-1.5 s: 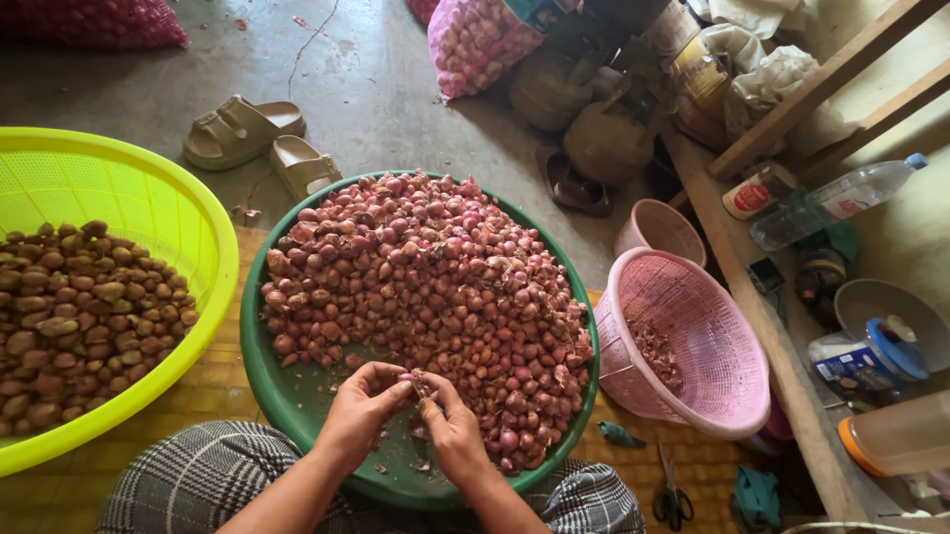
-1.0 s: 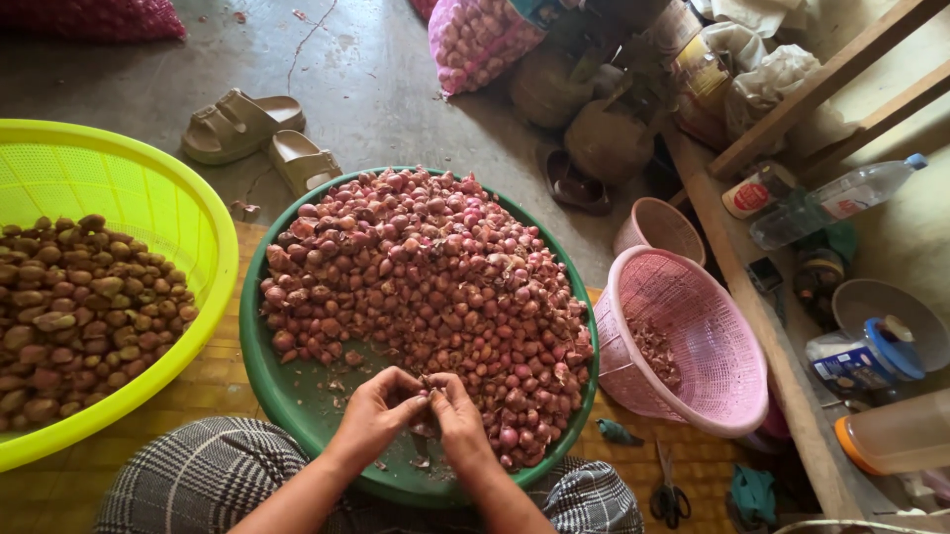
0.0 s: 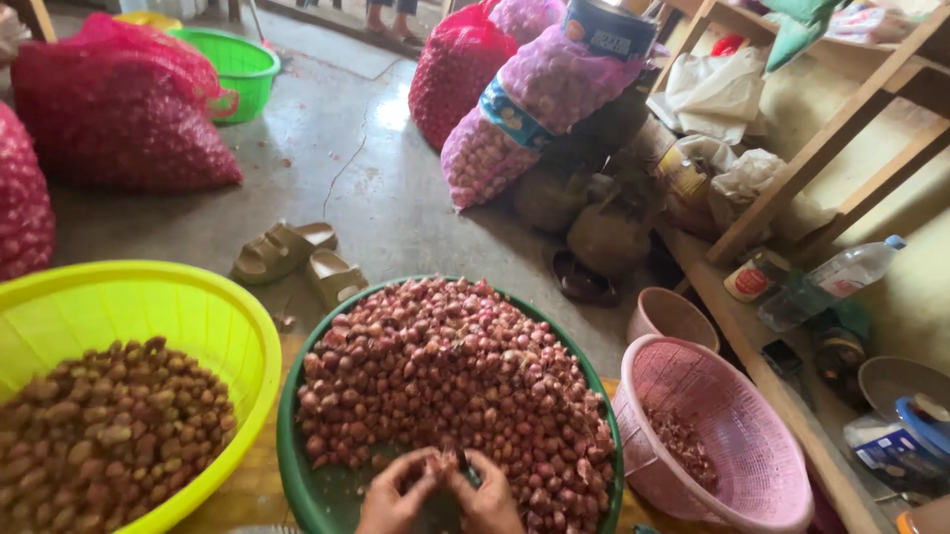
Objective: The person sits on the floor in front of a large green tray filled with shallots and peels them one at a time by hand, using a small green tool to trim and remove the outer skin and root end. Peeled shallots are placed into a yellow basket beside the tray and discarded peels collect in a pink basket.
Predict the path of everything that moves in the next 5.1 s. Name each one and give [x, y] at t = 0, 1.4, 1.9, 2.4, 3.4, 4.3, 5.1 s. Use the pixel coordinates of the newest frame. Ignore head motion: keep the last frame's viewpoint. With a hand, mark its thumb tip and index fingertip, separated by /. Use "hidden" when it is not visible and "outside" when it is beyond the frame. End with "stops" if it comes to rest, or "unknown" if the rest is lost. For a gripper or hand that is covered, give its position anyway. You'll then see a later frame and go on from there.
small green-handled knife: [469, 475] [493, 486] [468, 502] [479, 490] [475, 490] [497, 481] [458, 504]
small red shallot: [438, 464] [435, 478] [440, 489] [434, 523] [445, 498] hidden hidden
left hand: [438, 468]/[439, 441] [422, 467]/[441, 465] [431, 479]/[445, 496] [406, 456]/[451, 485] [433, 470]/[445, 479] [353, 421]/[348, 422] [444, 516]/[439, 494]
right hand: [451, 466]/[447, 452] [470, 485]/[488, 434] [441, 508]/[444, 493] [454, 494]/[453, 481] [448, 499]/[461, 464] [475, 483]/[479, 472] [432, 502]/[432, 491]

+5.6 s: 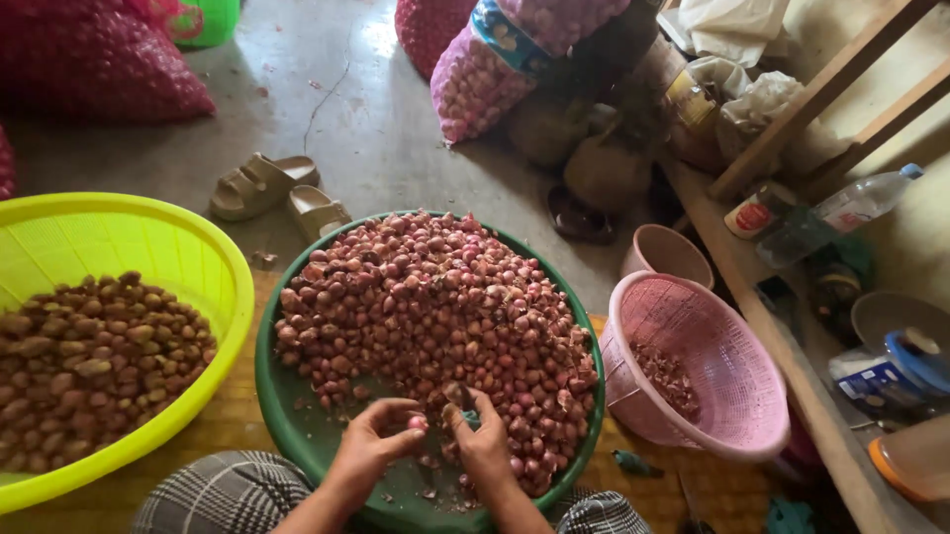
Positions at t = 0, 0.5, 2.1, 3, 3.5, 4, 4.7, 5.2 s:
small green-handled knife: [469, 415] [435, 429] hidden [440, 435] [439, 440] [449, 442] [449, 438] [502, 408]
left hand: [416, 430]/[417, 409] [421, 431]/[412, 420] [422, 375]/[421, 368] [414, 426]/[409, 424] [425, 413]/[421, 411] [421, 430]/[425, 445] [424, 434]/[432, 443] [451, 454]/[452, 444]
right hand: [453, 415]/[453, 401] [434, 433]/[425, 417] [429, 398]/[417, 389] [432, 433]/[427, 418] [427, 428]/[426, 426] [421, 449]/[426, 422] [424, 453]/[439, 392] [477, 406]/[483, 391]

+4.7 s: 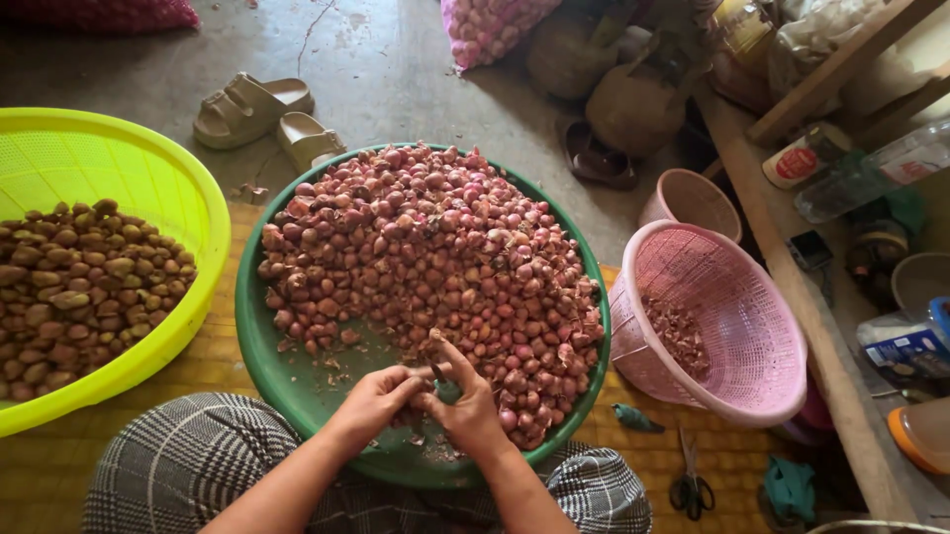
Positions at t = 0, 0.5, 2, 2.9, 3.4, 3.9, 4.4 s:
small green-handled knife: [444, 386] [502, 358] [481, 360] [483, 370] [468, 381] [457, 376] [454, 384]
left hand: [420, 380]/[429, 388] [448, 399]/[449, 390] [373, 317]/[355, 312] [464, 396]/[474, 382] [454, 363]/[447, 368] [436, 367]/[439, 363] [429, 373]/[431, 354]
right hand: [418, 399]/[436, 339] [476, 355]/[483, 339] [480, 357]/[469, 336] [472, 375]/[472, 355] [450, 390]/[457, 373] [465, 373]/[451, 353] [450, 387]/[445, 358]

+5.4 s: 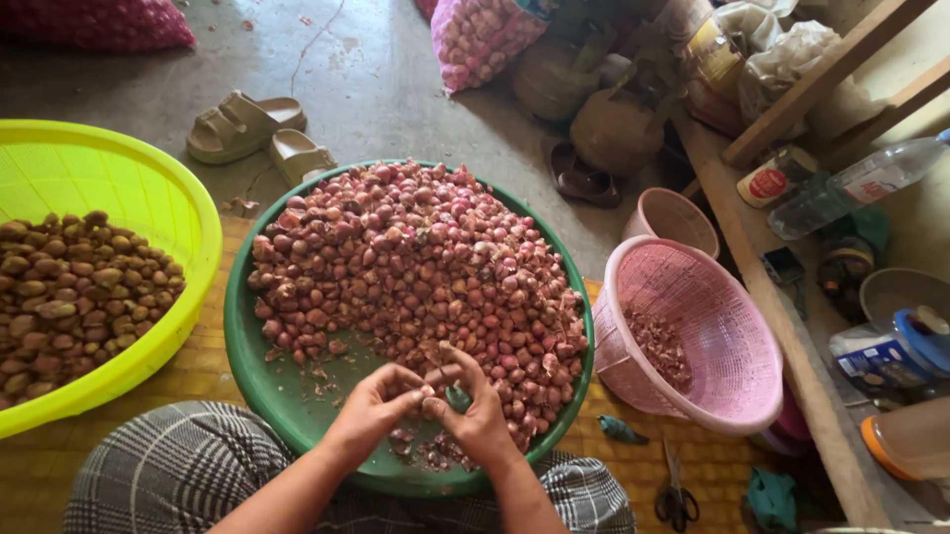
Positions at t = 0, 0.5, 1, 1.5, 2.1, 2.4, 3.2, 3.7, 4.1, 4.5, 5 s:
small green-handled knife: [456, 395] [450, 398] [483, 379] [493, 373] [477, 372] [464, 386] [447, 372] [462, 394] [457, 396] [436, 394] [444, 385]
left hand: [421, 391]/[423, 387] [426, 400]/[427, 401] [438, 305]/[452, 291] [437, 320]/[448, 289] [441, 380]/[439, 362] [430, 370]/[428, 357] [431, 376]/[422, 369] [226, 283]/[178, 246] [356, 331]/[357, 337] [415, 385]/[412, 389] [416, 377]/[421, 370]
right hand: [433, 399]/[446, 352] [427, 403]/[433, 360] [461, 377]/[470, 353] [469, 368]/[474, 353] [452, 370]/[447, 368] [456, 370]/[452, 345] [446, 378]/[435, 371] [466, 372]/[452, 358] [459, 376]/[449, 361] [409, 394]/[410, 381] [422, 379]/[422, 373]

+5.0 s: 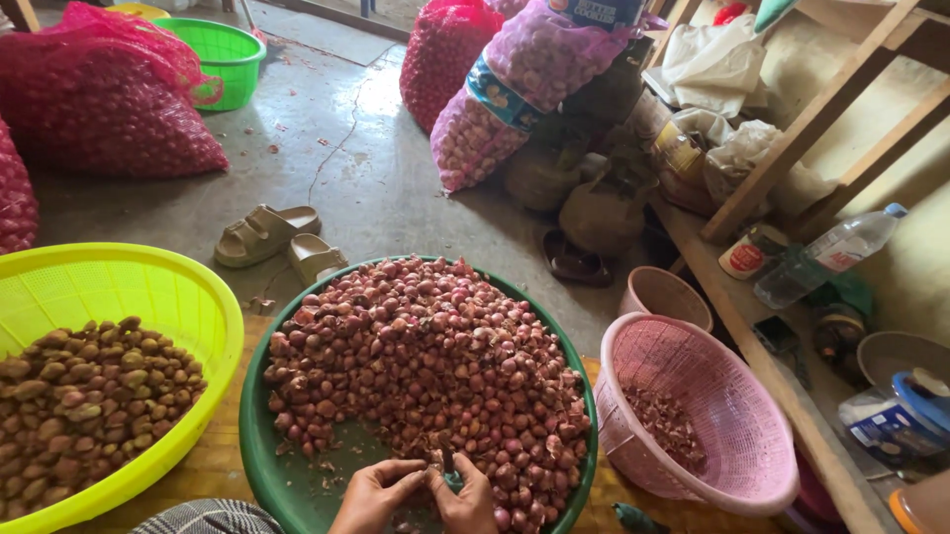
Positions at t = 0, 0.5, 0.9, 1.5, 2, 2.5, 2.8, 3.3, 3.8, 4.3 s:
small green-handled knife: [451, 475] [435, 477] [442, 482] [448, 484] [436, 476] [437, 481] [450, 497] [451, 501] [443, 476] [439, 476]
left hand: [423, 468]/[427, 459] [414, 469]/[419, 459] [410, 466]/[418, 456] [410, 471]/[408, 457] [410, 471]/[405, 459] [407, 467]/[407, 455] stops
right hand: [428, 470]/[428, 464] [432, 477]/[423, 464] [432, 488]/[423, 461] [450, 470]/[434, 452] [438, 476]/[427, 457] [441, 477]/[426, 458] [452, 471]/[431, 457] [447, 482]/[431, 466] [448, 476]/[432, 455] [441, 480]/[428, 458]

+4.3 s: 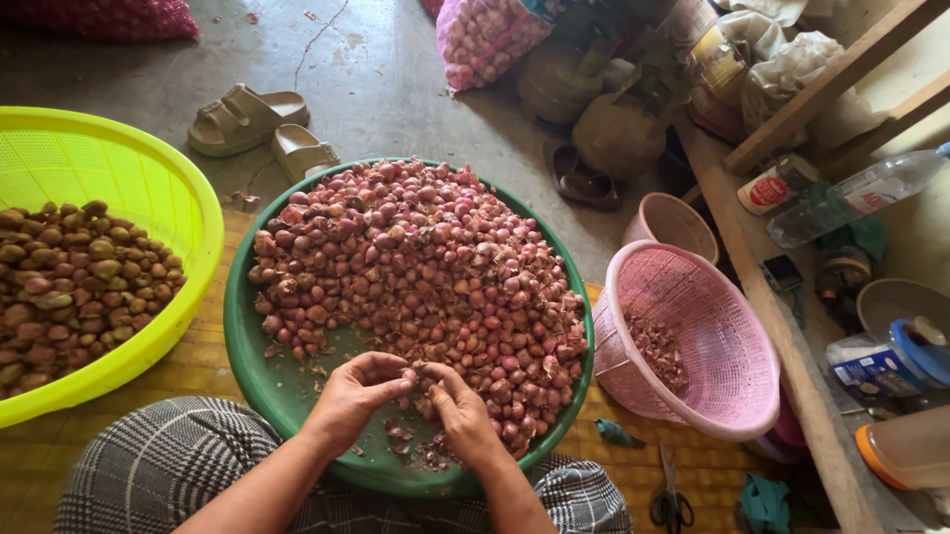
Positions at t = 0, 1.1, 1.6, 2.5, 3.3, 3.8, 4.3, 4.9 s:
small green-handled knife: [430, 386] [433, 404] [439, 402] [451, 404] [439, 393] [426, 388] [424, 389] [438, 395]
left hand: [404, 380]/[405, 365] [404, 383]/[407, 374] [405, 384]/[401, 370] [319, 340]/[323, 327] [404, 387]/[406, 381] [399, 379]/[399, 374] [408, 389]/[406, 382] [322, 335]/[326, 338]
right hand: [433, 389]/[420, 368] [438, 391]/[420, 378] [440, 387]/[422, 375] [452, 383]/[437, 368] [414, 390]/[414, 389] [424, 394]/[419, 362] [423, 387]/[416, 370] [445, 380]/[433, 360]

